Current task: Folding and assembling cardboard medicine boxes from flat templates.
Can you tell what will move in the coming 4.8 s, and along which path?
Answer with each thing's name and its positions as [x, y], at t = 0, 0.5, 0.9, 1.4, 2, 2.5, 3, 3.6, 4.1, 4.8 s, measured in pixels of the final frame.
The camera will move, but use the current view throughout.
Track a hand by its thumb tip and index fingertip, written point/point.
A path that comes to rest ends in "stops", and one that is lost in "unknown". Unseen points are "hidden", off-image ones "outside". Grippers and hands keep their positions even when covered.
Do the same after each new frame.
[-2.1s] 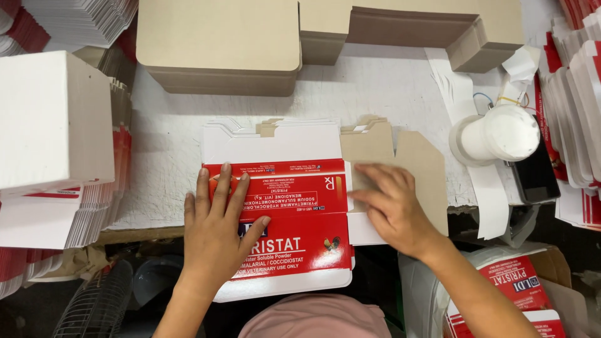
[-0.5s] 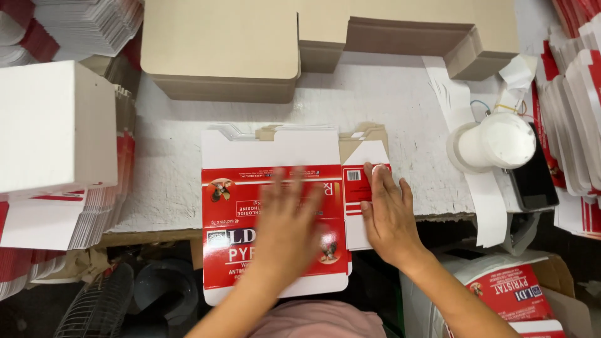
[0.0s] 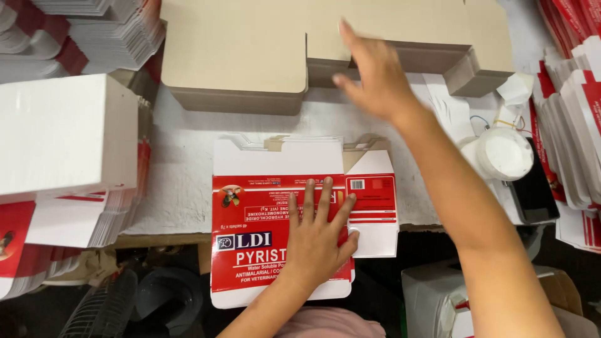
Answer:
red and white Pyristat carton template: [296, 221] [295, 219] [300, 225] [312, 239] [307, 249] [307, 249] hidden hidden hidden hidden
red and white Pyristat carton template: [300, 23] [257, 25] [205, 217] [226, 221] [227, 219] [270, 212] [298, 223] [302, 210] [305, 214] [303, 220]
left hand: [355, 234]/[350, 197] [355, 234]/[350, 195] [351, 235]/[339, 211] [353, 230]/[341, 213] [282, 291]/[248, 266] unknown
right hand: [339, 82]/[345, 22] outside [275, 288]/[254, 250] [359, 216]/[362, 165] [359, 212]/[370, 159] [361, 214]/[366, 161] [413, 187]/[456, 145] [372, 193]/[402, 146] [357, 193]/[391, 143] [390, 192]/[384, 160]

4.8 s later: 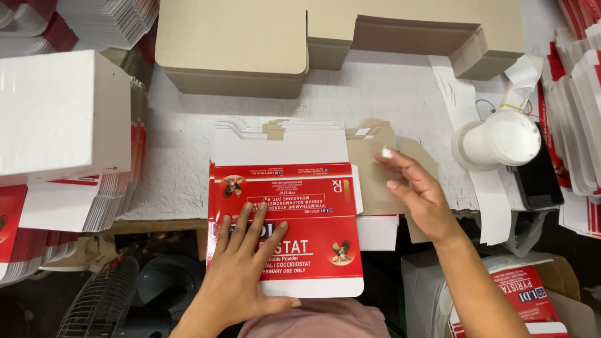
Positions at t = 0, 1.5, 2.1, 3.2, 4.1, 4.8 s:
red and white Pyristat carton template: [300, 216] [308, 208] [293, 208] [293, 210] [292, 212] [299, 234]
stack of folded Pyristat cartons: [299, 207] [299, 207] [299, 207] [299, 207] [299, 207] [297, 239]
left hand: [298, 302]/[282, 223] [294, 293]/[277, 223] [269, 234]/[246, 187] [337, 206]/[343, 168] [143, 267]/[138, 249] [233, 252]/[228, 231]
right hand: [388, 187]/[382, 155] [466, 201]/[470, 163] [364, 194]/[375, 159] [354, 195]/[374, 157] [358, 196]/[377, 157] [362, 200]/[385, 143]

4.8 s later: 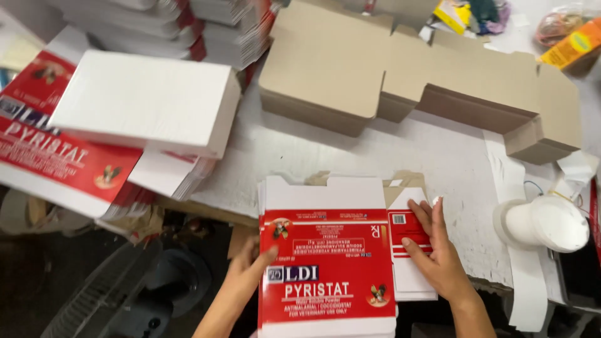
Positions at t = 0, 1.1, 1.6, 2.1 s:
red and white Pyristat carton template: [338, 258] [391, 184] [390, 201] [381, 224]
stack of folded Pyristat cartons: [338, 261] [408, 164] [403, 186] [387, 219]
left hand: [275, 257]/[270, 239] [300, 177]/[282, 118] [312, 180]/[309, 153] [302, 221]/[299, 182]
right hand: [404, 243]/[437, 195] [481, 203]/[540, 159] [473, 213]/[502, 175] [478, 226]/[510, 183]

